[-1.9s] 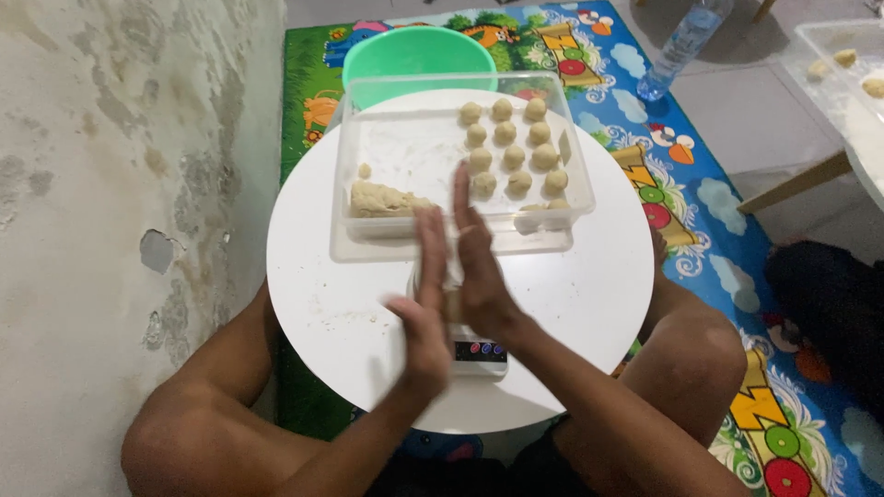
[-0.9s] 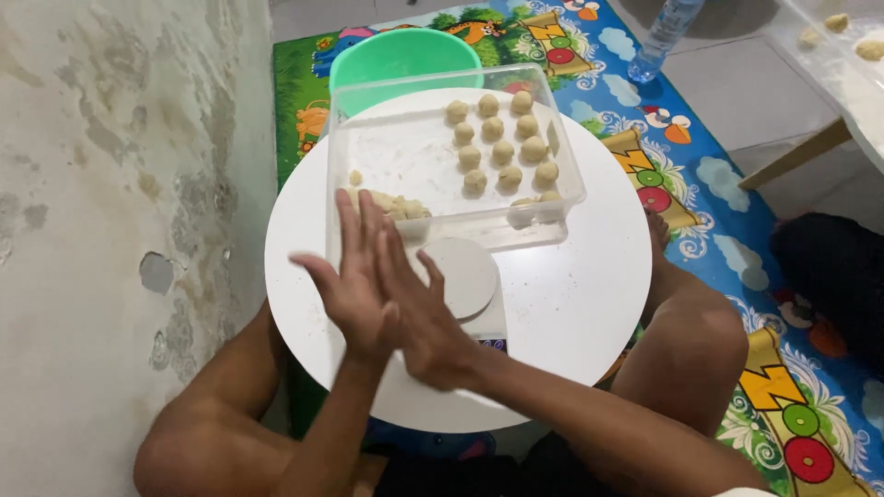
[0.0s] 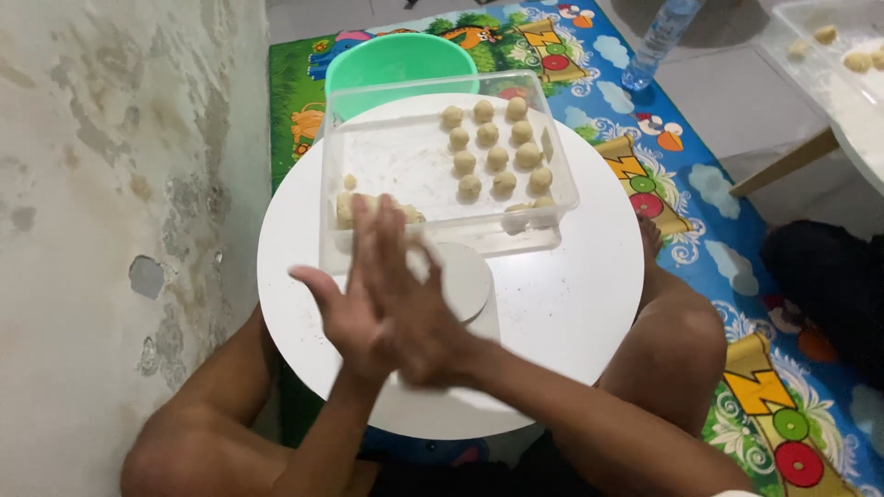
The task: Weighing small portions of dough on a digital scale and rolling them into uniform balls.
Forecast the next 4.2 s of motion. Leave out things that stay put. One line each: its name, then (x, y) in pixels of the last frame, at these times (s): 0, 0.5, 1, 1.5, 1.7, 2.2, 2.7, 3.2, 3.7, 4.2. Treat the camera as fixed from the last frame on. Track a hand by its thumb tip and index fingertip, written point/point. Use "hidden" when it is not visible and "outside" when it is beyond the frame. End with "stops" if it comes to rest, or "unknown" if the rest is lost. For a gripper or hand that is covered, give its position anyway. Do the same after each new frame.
smooth dough ball: hidden hidden hidden hidden (417, 320) (406, 312) (398, 305) (429, 293) (434, 269) (428, 258)
left hand: (286, 281)/(355, 200) (302, 268)/(364, 208) (432, 311)/(363, 266) (362, 280)/(392, 220) (323, 306)/(389, 207) (307, 266)/(379, 208) (296, 243)/(383, 210) (358, 237)/(415, 232) (418, 257)/(431, 226) (398, 237)/(440, 232)
right hand: (401, 318)/(376, 238) (372, 350)/(348, 272) (379, 385)/(347, 276) (388, 368)/(356, 263) (394, 297)/(421, 196) (375, 304)/(380, 228) (391, 317)/(380, 240) (422, 331)/(402, 281) (452, 279)/(446, 253) (440, 281)/(425, 240)

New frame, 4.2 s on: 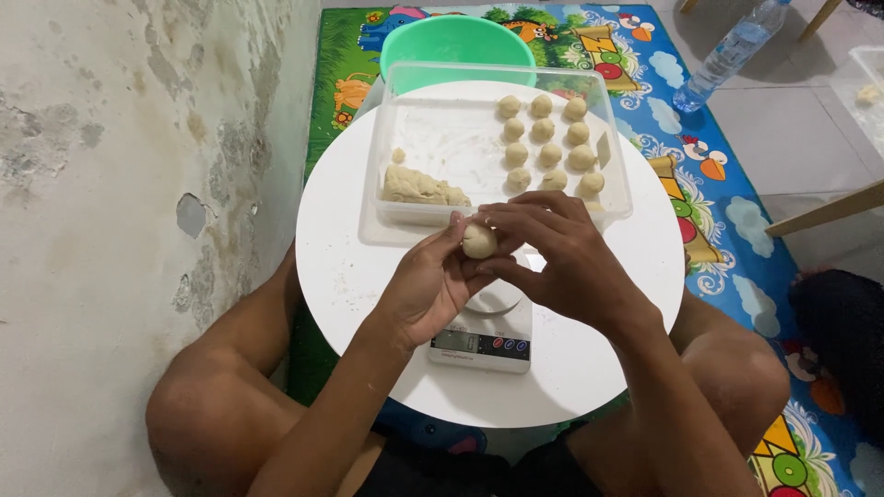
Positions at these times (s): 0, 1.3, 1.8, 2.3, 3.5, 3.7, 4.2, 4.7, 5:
smooth dough ball: (478, 240) (515, 211) stops
lumpy dough portion: hidden hidden hidden hidden (455, 187) (466, 177) (497, 119) (461, 149) (457, 155)
left hand: (454, 214)/(493, 216) (391, 191)/(403, 182) (389, 195)/(397, 183) (463, 228)/(449, 132) (439, 239)/(440, 209) (436, 245)/(432, 215) (448, 238)/(444, 198) (449, 174)/(452, 160) (447, 176)/(437, 176)
right hand: (489, 265)/(483, 222) (523, 214)/(514, 202) (529, 215)/(520, 205) (470, 190)/(469, 189) (448, 188)/(453, 193) (468, 182)/(457, 183) (483, 127)/(492, 112) (460, 160)/(458, 146) (450, 170)/(449, 162)

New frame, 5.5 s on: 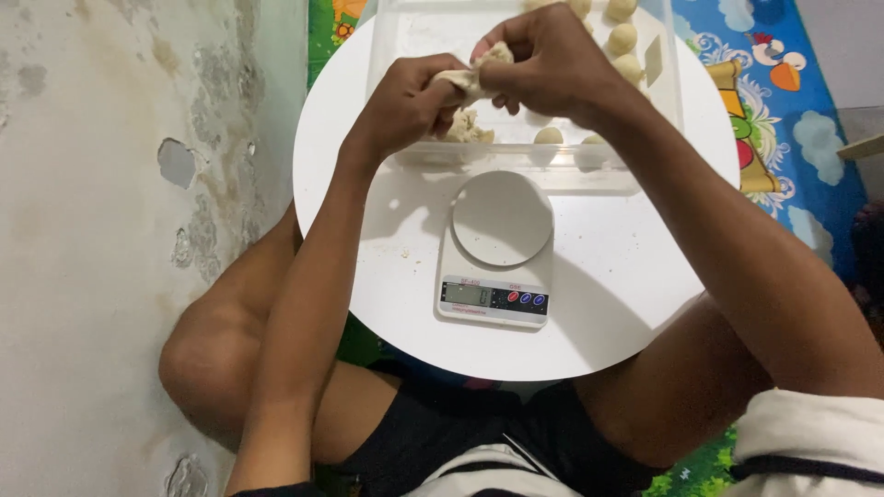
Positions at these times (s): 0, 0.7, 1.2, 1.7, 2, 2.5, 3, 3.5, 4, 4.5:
lumpy dough portion: (492, 59) (510, 182) (503, 210) stops
tiny dough bit: hidden hidden hidden hidden hidden hidden hidden (496, 83) (492, 187) (476, 198)
left hand: (453, 85)/(474, 93) (452, 80)/(449, 87) (455, 95)/(453, 91) (457, 100)/(456, 91) (455, 95)/(453, 86) (478, 104)/(453, 81) (471, 118)/(460, 72) (459, 102)/(471, 92) (480, 102)/(475, 83) (475, 104)/(472, 87)
right hand: (488, 83)/(478, 71) (531, 204)/(504, 186) (525, 214)/(504, 204) (540, 155)/(527, 142) (540, 147)/(524, 132) (521, 120)/(505, 104) (468, 102)/(475, 92) (477, 88)/(482, 92) (497, 190)/(492, 178) (505, 173)/(497, 176)

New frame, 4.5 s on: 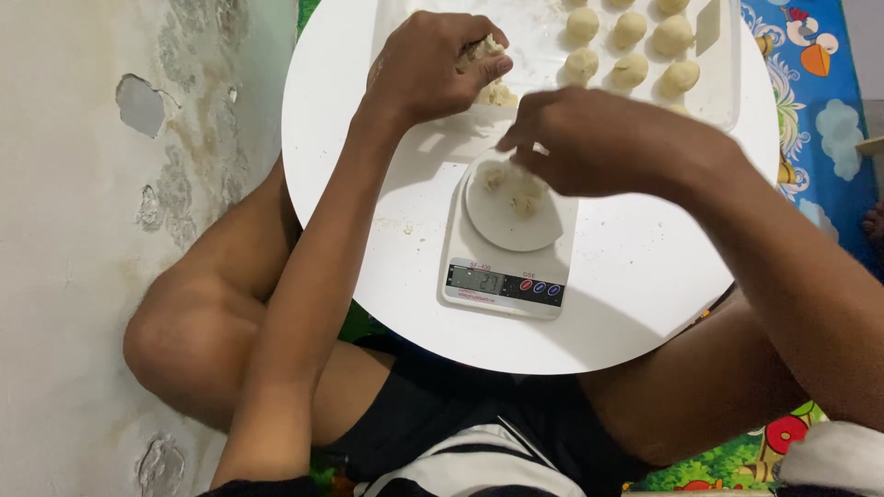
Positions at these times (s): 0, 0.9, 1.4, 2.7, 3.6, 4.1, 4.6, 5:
lumpy dough portion: (525, 197) (525, 197) (525, 197) (525, 197) (521, 196) (512, 206) (579, 145) (555, 138)
ragged dough scrap: (482, 52) (482, 49) (482, 51) hidden hidden hidden (469, 71) (469, 71)
left hand: (500, 64)/(498, 42) (503, 58)/(498, 47) (504, 64)/(498, 47) (512, 78)/(491, 76) (509, 39)/(501, 2) (535, 68)/(526, 27) (535, 185)/(539, 154) (539, 140)/(541, 140)
right hand: (531, 153)/(519, 154) (490, 179)/(489, 170) (505, 164)/(501, 158) (552, 159)/(530, 150) (538, 220)/(501, 161) (522, 220)/(505, 191) (564, 147)/(568, 111) (564, 155)/(547, 126)

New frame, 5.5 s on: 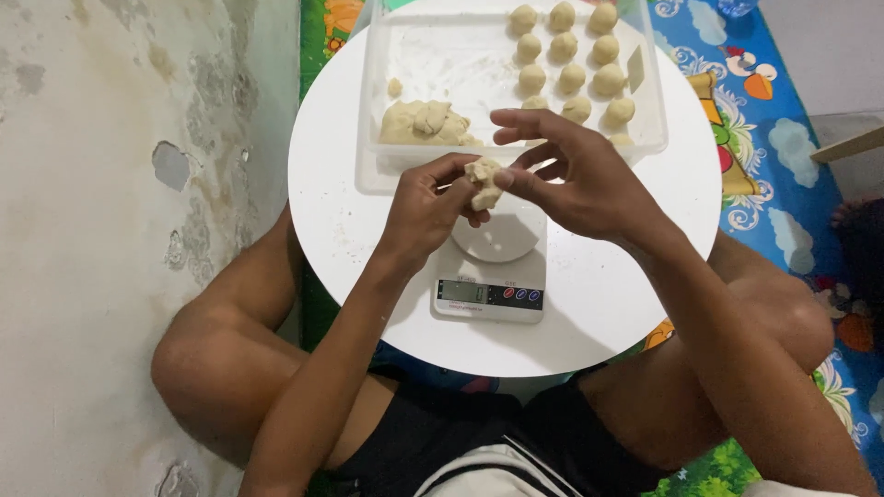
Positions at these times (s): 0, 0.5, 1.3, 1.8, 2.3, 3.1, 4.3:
lumpy dough portion: (483, 182) (485, 173) (470, 168) (486, 170) (503, 171) (516, 187) hidden
left hand: (476, 181)/(495, 166) (471, 178)/(488, 155) (462, 165)/(473, 164) (527, 206)/(467, 130) (505, 192)/(483, 139) (524, 210)/(511, 180) (535, 216)/(535, 198)
right hand: (499, 178)/(498, 111) (471, 203)/(463, 122) (484, 156)/(456, 129) (497, 129)/(507, 182) (524, 114)/(449, 146) (509, 108)/(512, 171) (564, 87)/(529, 140)

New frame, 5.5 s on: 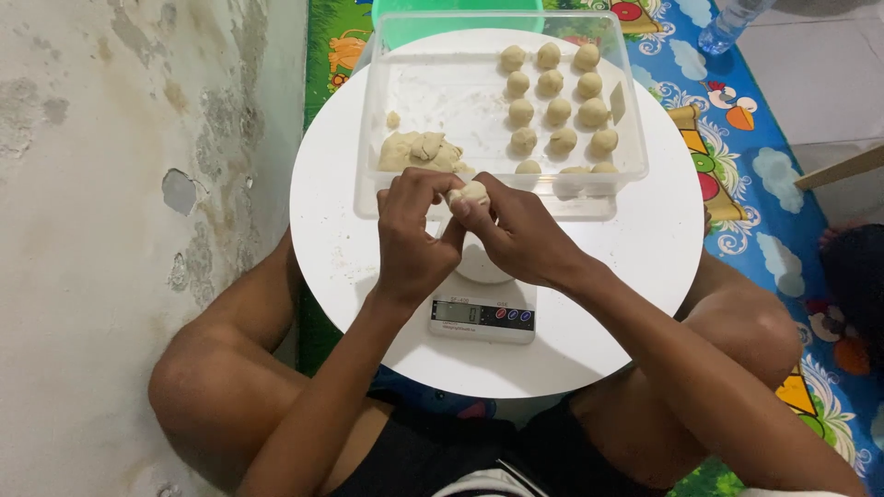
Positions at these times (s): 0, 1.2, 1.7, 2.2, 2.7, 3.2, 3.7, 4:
lumpy dough portion: (470, 199) (488, 202) (443, 216) (465, 194) (474, 202) (464, 201) (465, 214) (479, 217)
left hand: (477, 198)/(466, 187) (471, 223)/(486, 156) (448, 196)/(452, 214) (474, 209)/(452, 156) (464, 207)/(476, 188) (456, 211)/(484, 172) (489, 216)/(495, 210) (460, 201)/(504, 157)
right hand: (459, 202)/(468, 219) (479, 206)/(491, 252) (459, 197)/(455, 255) (475, 188)/(470, 244) (461, 187)/(445, 247) (481, 174)/(465, 251) (489, 183)/(447, 202) (487, 180)/(469, 252)

